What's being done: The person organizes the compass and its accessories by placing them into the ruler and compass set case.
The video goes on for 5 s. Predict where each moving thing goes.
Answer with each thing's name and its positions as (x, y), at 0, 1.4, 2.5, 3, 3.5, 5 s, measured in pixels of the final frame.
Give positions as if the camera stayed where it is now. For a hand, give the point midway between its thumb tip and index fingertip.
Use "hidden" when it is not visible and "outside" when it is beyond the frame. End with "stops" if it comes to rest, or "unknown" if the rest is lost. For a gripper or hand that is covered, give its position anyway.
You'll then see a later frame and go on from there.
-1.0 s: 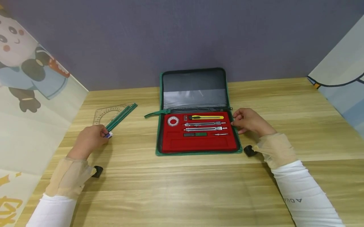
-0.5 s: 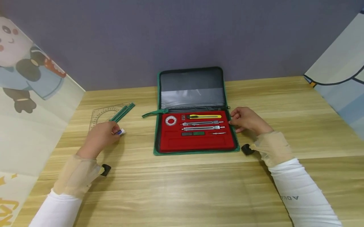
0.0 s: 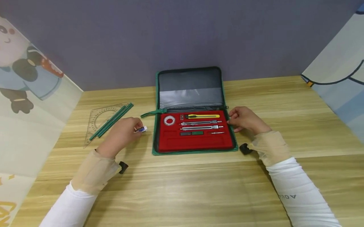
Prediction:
small white and blue eraser: (142, 129) (171, 133) stops
green pencil: (116, 121) (116, 121) (116, 121) (116, 121) (118, 119) (155, 120)
left hand: (141, 132) (171, 134) (126, 120) (113, 123) (110, 125) (145, 124)

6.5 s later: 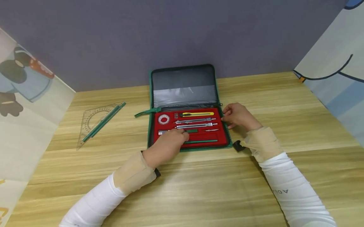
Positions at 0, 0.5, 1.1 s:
left hand: (186, 143) (185, 143) (147, 131)

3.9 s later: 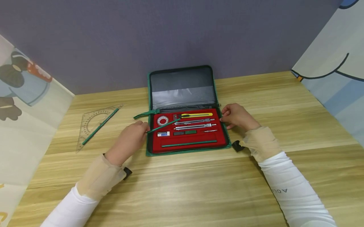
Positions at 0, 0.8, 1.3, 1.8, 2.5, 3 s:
green pencil: (160, 127) (185, 139) (189, 140) stops
left hand: (147, 134) (174, 140) (180, 142) (180, 142) (171, 139) (153, 133)

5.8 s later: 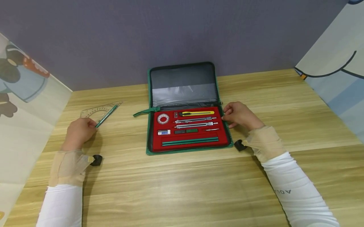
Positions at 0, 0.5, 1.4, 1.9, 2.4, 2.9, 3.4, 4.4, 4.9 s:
green pencil: (103, 120) (110, 116) (146, 120) (161, 126) (180, 134) (186, 138) (189, 138) stops
left hand: (95, 128) (101, 124) (134, 128) (149, 133) (169, 138) (177, 139) (182, 138) (182, 138) (173, 134)

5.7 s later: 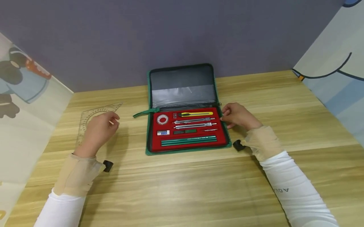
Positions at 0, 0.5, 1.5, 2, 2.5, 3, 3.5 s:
clear triangular set square: (89, 117) (89, 117) (94, 119) (94, 120) (97, 119) (104, 113) (110, 102)

